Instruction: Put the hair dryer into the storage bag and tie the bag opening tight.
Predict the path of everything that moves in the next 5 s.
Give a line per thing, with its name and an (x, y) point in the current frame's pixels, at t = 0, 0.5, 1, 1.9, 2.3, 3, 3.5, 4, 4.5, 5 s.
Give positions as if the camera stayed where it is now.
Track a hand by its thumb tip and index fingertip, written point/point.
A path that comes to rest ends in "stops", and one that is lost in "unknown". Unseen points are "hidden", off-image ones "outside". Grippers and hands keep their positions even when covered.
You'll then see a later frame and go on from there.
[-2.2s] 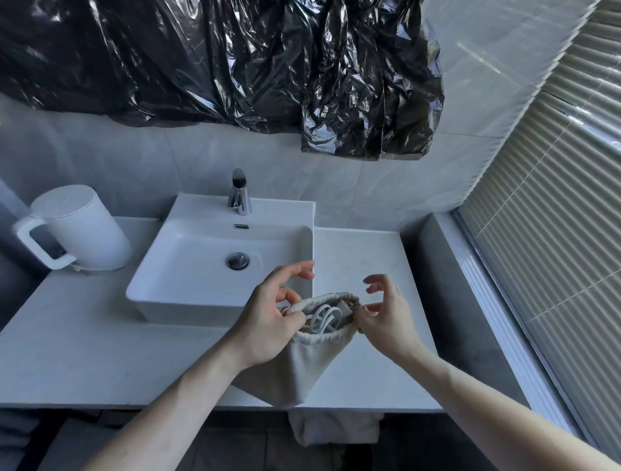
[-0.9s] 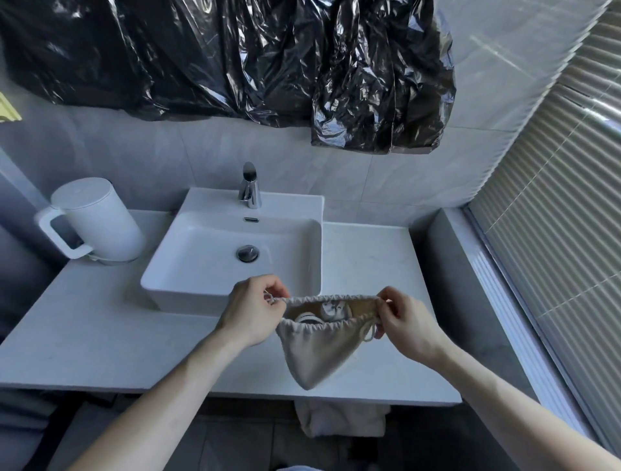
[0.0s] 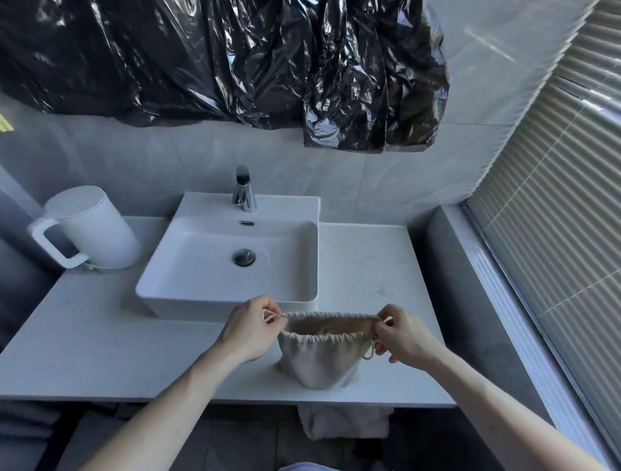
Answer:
beige drawstring storage bag: (325, 353) (325, 353) (327, 348) (323, 343) (319, 342) (328, 333) (327, 320) (321, 328) (331, 331) (335, 340)
left hand: (284, 316)/(278, 319) (272, 313)/(271, 321) (279, 294)/(282, 309) (268, 300)/(259, 314) (260, 295)/(257, 307) (263, 285)/(248, 301) (240, 276)/(226, 297) (226, 285)/(210, 304) (285, 336)/(266, 353) (359, 309)/(346, 305)
right hand: (384, 325)/(377, 327) (377, 323)/(373, 333) (385, 323)/(375, 326) (400, 301)/(403, 308) (392, 309)/(397, 319) (409, 289)/(432, 304) (426, 285)/(449, 301) (417, 274)/(435, 291) (374, 236)/(364, 255) (377, 237)/(371, 255)

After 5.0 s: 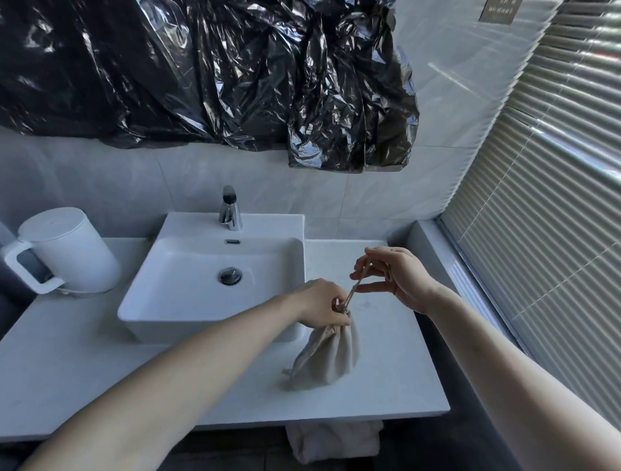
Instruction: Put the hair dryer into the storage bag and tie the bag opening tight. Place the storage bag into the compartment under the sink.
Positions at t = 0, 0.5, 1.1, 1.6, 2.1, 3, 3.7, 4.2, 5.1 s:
beige drawstring storage bag: (328, 352) (325, 346) (324, 358) (258, 403) (224, 462) outside outside outside outside
left hand: (349, 320)/(337, 317) (329, 305)/(322, 311) (280, 307)/(283, 330) (223, 353)/(234, 381) (147, 393)/(157, 429) outside outside outside outside/(93, 469)
right hand: (364, 250)/(358, 268) (341, 323)/(350, 334) (341, 328)/(343, 340) (321, 357)/(315, 376) (236, 431)/(222, 397) outside outside outside outside

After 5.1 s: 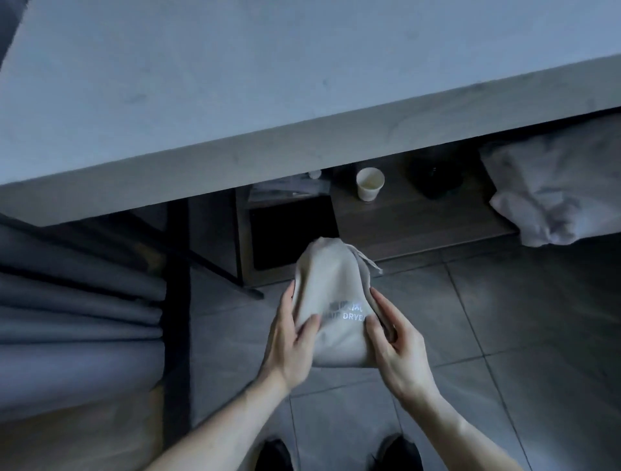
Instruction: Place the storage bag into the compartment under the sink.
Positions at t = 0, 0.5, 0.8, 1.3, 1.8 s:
beige drawstring storage bag: (335, 304) (292, 226) stops
left hand: (316, 310)/(294, 278) (282, 232)/(268, 211) (286, 231)/(276, 212) (280, 265)/(282, 235) (279, 277)/(283, 242)
right hand: (370, 316)/(369, 290) (311, 231)/(317, 214) (310, 236)/(316, 220) (316, 255)/(302, 233) (327, 266)/(312, 233)

